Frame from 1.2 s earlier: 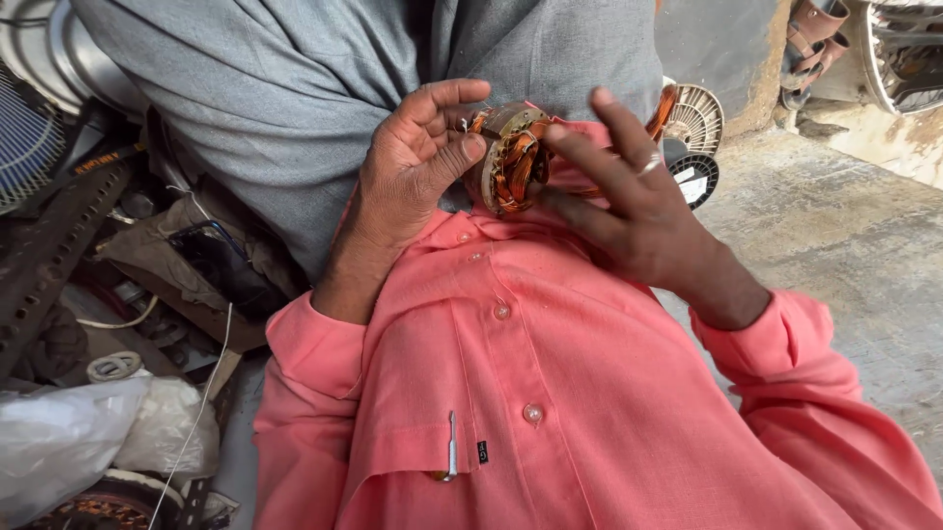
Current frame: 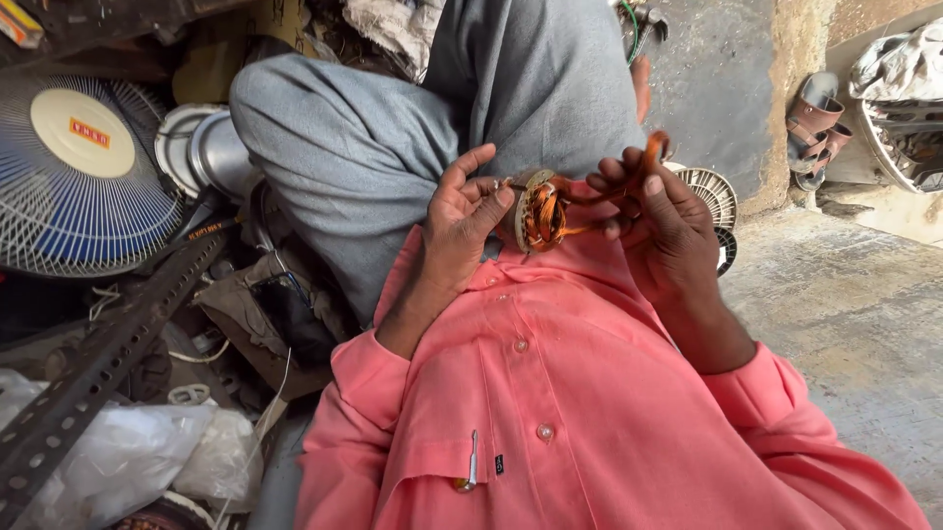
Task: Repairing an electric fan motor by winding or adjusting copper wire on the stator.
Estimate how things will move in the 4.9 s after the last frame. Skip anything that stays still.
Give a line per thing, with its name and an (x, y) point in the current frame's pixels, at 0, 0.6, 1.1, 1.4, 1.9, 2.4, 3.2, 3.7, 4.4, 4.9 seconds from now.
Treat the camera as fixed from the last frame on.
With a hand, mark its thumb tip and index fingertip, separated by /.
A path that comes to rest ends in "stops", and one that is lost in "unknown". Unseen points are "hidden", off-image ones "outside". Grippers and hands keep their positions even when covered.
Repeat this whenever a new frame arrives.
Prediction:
fan motor stator with copper windings: (539, 212) (537, 225) (542, 254) (561, 258) (545, 262) (552, 274) (554, 258) (546, 263) (557, 247) (555, 258)
copper wire coil loop: (644, 166) (627, 191) (634, 191) (664, 206) (655, 219) (644, 280) (651, 221) (636, 240) (651, 199) (630, 271)
left hand: (505, 195)/(490, 150) (503, 205)/(486, 160) (504, 231)/(494, 193) (526, 263)/(525, 210) (508, 244)/(516, 235) (517, 270)/(538, 256) (509, 291)/(556, 241) (523, 312)/(547, 253) (536, 285)/(557, 245) (529, 299)/(555, 244)
right hand: (653, 181)/(625, 159) (622, 201)/(597, 185) (636, 212)/(607, 199) (677, 213)/(656, 212) (682, 239)/(661, 248) (626, 315)/(612, 301) (676, 256)/(654, 232) (598, 314)/(571, 278) (626, 245)/(620, 223) (605, 304)/(594, 293)

